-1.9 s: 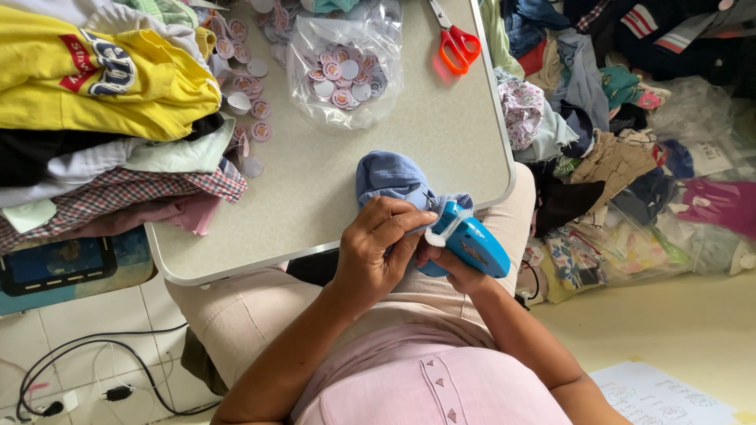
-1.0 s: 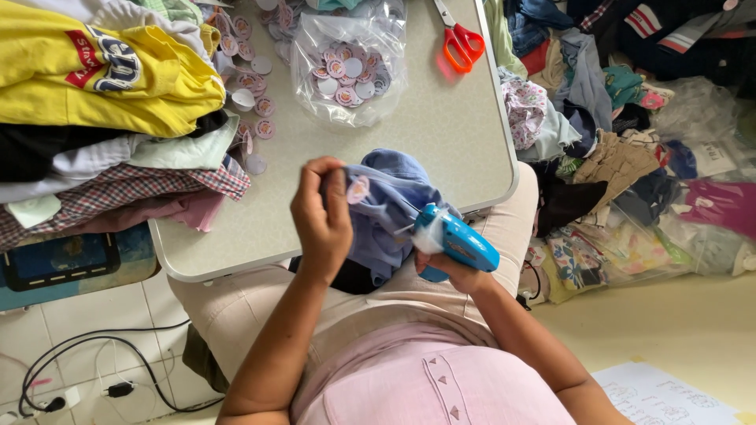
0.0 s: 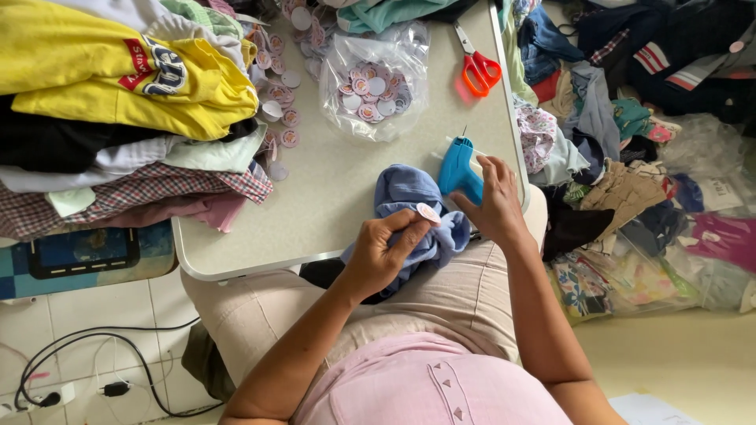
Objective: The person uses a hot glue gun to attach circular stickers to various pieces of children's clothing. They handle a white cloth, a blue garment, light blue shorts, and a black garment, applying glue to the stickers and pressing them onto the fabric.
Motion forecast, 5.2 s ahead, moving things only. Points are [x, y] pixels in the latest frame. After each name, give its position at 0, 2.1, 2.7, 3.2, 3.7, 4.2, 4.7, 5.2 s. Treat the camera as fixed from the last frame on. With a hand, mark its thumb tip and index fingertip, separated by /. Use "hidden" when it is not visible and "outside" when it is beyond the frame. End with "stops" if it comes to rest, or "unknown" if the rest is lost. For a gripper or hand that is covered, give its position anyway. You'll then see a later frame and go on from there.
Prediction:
periwinkle blue garment: [411, 218] outside outside outside outside stops
left hand: [428, 227]/[436, 234] outside outside [313, 20]/[316, 9] [304, 28]/[313, 15] [332, 101]/[344, 94] [376, 164]/[381, 147] [386, 208]/[393, 202]

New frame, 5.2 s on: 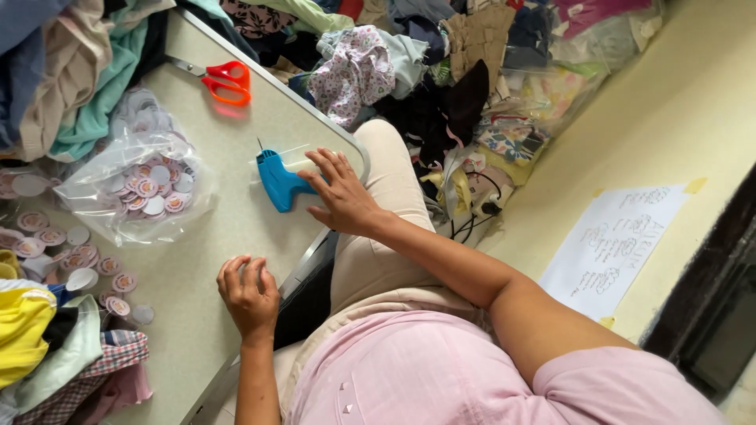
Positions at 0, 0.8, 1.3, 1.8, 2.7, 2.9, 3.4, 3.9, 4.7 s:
blue tagging gun: [281, 181] [281, 181] [281, 181] [281, 181] [281, 181] [281, 181] [280, 184] [302, 153] [359, 159]
light blue denim shorts: [404, 61] [404, 61] [404, 61] [388, 54] [382, 247] [349, 270] [337, 300] [324, 302] [291, 193]
left hand: [260, 268]/[259, 259] [246, 231]/[252, 224] [331, 87]/[335, 86] [343, 98]/[350, 96] [344, 318]/[370, 305] [341, 334]/[350, 335] [312, 350]/[324, 352] [306, 320]/[304, 334] [257, 258]/[271, 257]
right hand: [310, 208]/[297, 175] [383, 158]/[390, 132] [397, 93]/[401, 89] [404, 54]/[397, 53] [415, 191]/[376, 151] [336, 212]/[308, 199] [308, 213]/[293, 184] [316, 176]/[309, 152] [367, 191]/[328, 173]

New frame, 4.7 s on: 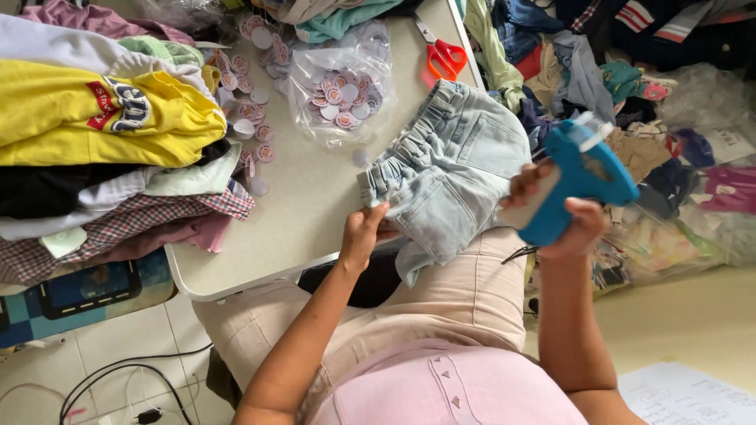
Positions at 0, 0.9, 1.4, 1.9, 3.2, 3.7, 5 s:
blue tagging gun: [575, 177] [455, 200] [457, 200] [455, 199] [445, 103] [413, 119] [431, 135]
light blue denim shorts: [449, 171] [461, 162] [464, 162] [464, 162] [471, 221] [508, 230] [554, 213]
round sticker tag: [361, 157] [369, 181] [373, 194] [369, 170] hidden hidden [617, 334]
left hand: [389, 203]/[394, 210] [380, 209]/[388, 203] [379, 196]/[373, 201] [369, 183]/[368, 166] [443, 302]/[447, 288] [465, 322]/[458, 310] [518, 176]/[486, 108]
right hand: [566, 206]/[540, 172] [440, 209]/[431, 201] [440, 210]/[433, 201] [439, 212]/[432, 202] [439, 132]/[459, 102] [410, 143]/[426, 107] [570, 254]/[569, 244]

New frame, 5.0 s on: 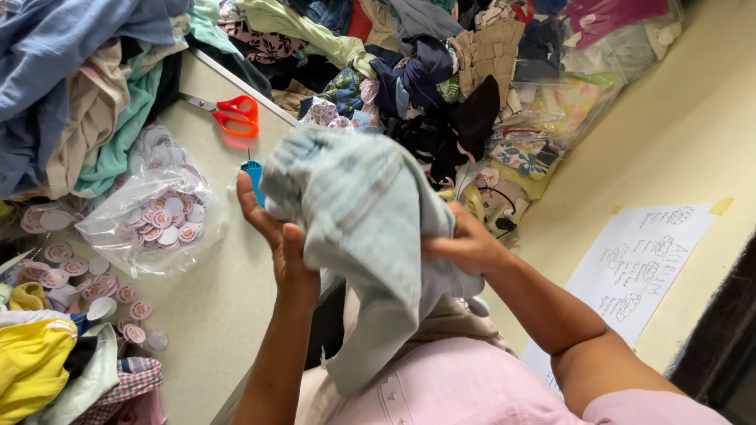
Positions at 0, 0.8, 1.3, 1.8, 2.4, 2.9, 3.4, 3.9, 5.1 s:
light blue denim shorts: [360, 236] [452, 147] [426, 127] hidden hidden hidden hidden hidden hidden
black garment with pink trim: [467, 120] [467, 120] [467, 120] [467, 120] [467, 120] [467, 120] [446, 124] [403, 202] [367, 289]
round sticker tag: [477, 306] [396, 88] hidden hidden hidden hidden hidden hidden hidden
left hand: [302, 232]/[245, 181] [403, 217]/[398, 167] [354, 236]/[343, 205] [348, 239]/[340, 210] [363, 198]/[365, 196] [371, 148]/[379, 147] [378, 160]/[385, 156] [400, 202]/[401, 178] [321, 362]/[321, 354]
right hand: [407, 254]/[402, 243] [448, 158]/[459, 140] [441, 69]/[434, 62] unknown

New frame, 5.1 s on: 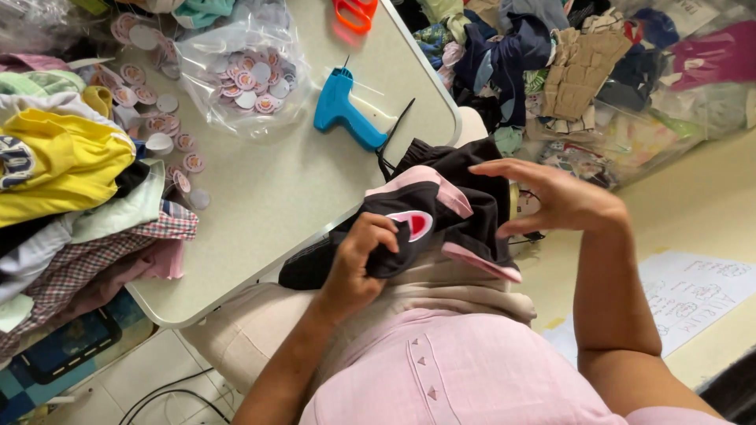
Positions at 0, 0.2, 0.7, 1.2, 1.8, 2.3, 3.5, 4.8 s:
blue tagging gun: [344, 109] [344, 109] [344, 109] [344, 109] [344, 109] [344, 109] [603, 80] [374, 140]
black garment with pink trim: [443, 213] [439, 205] [484, 175] [401, 177] [398, 194] [403, 188] [421, 184] [390, 198]
left hand: [381, 262]/[392, 250] [425, 259]/[423, 243] [359, 185]/[374, 161] [330, 220]/[336, 180] [351, 225]/[362, 214] [327, 208]/[339, 204] [326, 216]/[339, 203] [259, 90]/[263, 64]
right hand: [498, 237]/[471, 177] [417, 258]/[403, 213] [539, 188]/[522, 158] [471, 189]/[459, 156] [370, 134]/[363, 96] [425, 144]/[418, 106] [630, 99]/[595, 75] [378, 146]/[361, 151]

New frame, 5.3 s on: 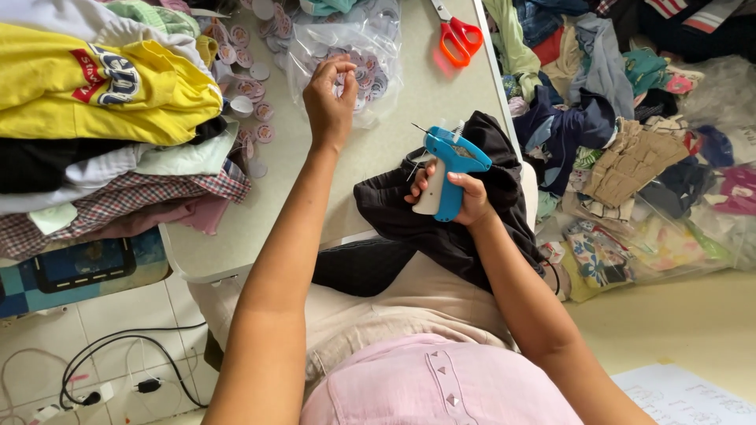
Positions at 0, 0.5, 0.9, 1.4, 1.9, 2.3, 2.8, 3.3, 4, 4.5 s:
round sticker tag: [343, 80] [406, 120] [406, 122] hidden hidden hidden hidden hidden hidden hidden
round sticker tag: hidden hidden hidden hidden hidden [381, 123] [400, 146] [380, 129] hidden hidden
left hand: [350, 76]/[356, 73] [399, 125]/[399, 111] [399, 132]/[397, 111] [329, 79]/[341, 60] [345, 87]/[347, 84] [376, 107]/[387, 102] [398, 155]/[398, 131] [367, 127]/[375, 124] [372, 95]/[368, 83] [360, 73]/[364, 79]

